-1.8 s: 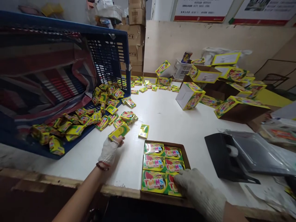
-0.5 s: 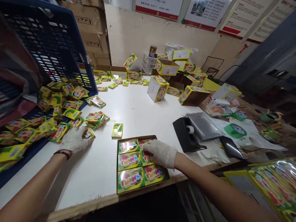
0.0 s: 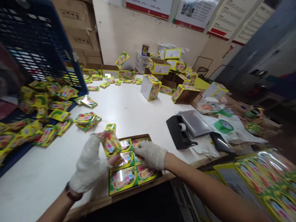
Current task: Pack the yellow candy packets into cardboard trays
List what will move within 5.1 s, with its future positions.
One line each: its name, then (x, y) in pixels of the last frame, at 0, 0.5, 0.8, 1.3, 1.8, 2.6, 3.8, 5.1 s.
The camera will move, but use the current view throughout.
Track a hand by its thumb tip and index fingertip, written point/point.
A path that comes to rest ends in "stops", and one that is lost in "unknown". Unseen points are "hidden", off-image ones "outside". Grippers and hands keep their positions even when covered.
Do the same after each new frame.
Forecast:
yellow candy packet: (111, 145) (129, 145) (139, 144) (135, 145) stops
yellow candy packet: (111, 128) (111, 128) (111, 128) (109, 129) (102, 126) (118, 184) stops
yellow candy packet: (86, 118) (86, 118) (86, 118) (86, 118) (86, 118) (83, 120) (119, 140) hidden
left hand: (118, 151)/(106, 131) (136, 152)/(127, 133) (135, 166)/(132, 161) (113, 135)/(113, 129) (100, 126)/(105, 126) (92, 127)/(88, 121) (97, 138)/(83, 123) unknown
right hand: (140, 165)/(138, 155) (138, 142)/(133, 135) (143, 136)/(139, 136) (136, 157)/(134, 141) (133, 146)/(130, 143) (121, 176)/(120, 177) (122, 135)/(119, 136) (117, 143)/(116, 144)

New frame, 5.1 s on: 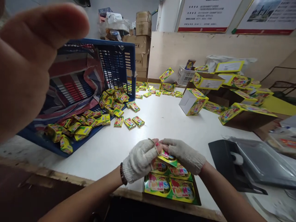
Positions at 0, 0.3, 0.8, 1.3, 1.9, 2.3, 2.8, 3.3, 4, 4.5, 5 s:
yellow candy packet: (167, 158) (183, 186) (183, 189) stops
yellow candy packet: (129, 123) (129, 123) (131, 124) (165, 146) (176, 167) (178, 169) stops
yellow candy packet: (119, 122) (119, 122) (119, 122) (119, 122) (125, 122) (173, 146) (182, 150) (180, 151) (172, 153) stops
right hand: (164, 144)/(159, 146) (180, 171)/(179, 177) (176, 174)/(173, 177) (175, 147)/(172, 140) (175, 162)/(172, 165) (180, 138)/(179, 133) (185, 145)/(186, 138) (185, 148)/(187, 146) (171, 150)/(172, 152) (172, 150)/(173, 154) (175, 149)/(173, 149)

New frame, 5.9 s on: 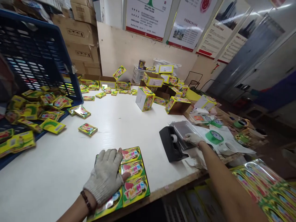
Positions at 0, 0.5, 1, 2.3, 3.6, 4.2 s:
clear plastic sheet: (186, 131) (185, 132) (134, 146) (120, 182) stops
left hand: (129, 168)/(122, 152) (129, 169)/(123, 152) (98, 132)/(109, 135) (140, 171)/(144, 156) (141, 172)/(144, 155) (142, 169)/(143, 154)
right hand: (183, 140)/(185, 141) (185, 138)/(183, 139) (152, 129)/(154, 126) (148, 193)/(143, 187) (174, 167)/(181, 171) (141, 171)/(146, 172)

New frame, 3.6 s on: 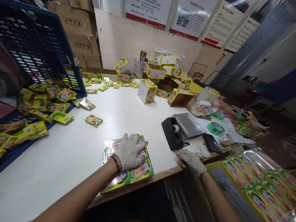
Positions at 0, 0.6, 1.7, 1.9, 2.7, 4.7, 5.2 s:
cardboard tray: (127, 162) (127, 162) (137, 140) (138, 139) (137, 142) hidden (138, 137)
clear plastic sheet: (126, 161) (126, 161) (137, 138) (138, 137) (137, 140) hidden (138, 136)
left hand: (145, 156)/(147, 142) (146, 153)/(147, 141) (134, 159)/(141, 157) (134, 159)/(138, 159) (129, 160)/(131, 164) unknown
right hand: (176, 152)/(181, 156) (145, 155)/(149, 157) (190, 145)/(189, 149) (185, 148)/(186, 153) (140, 159)/(142, 166) (185, 140)/(183, 139) (189, 145)/(188, 148)

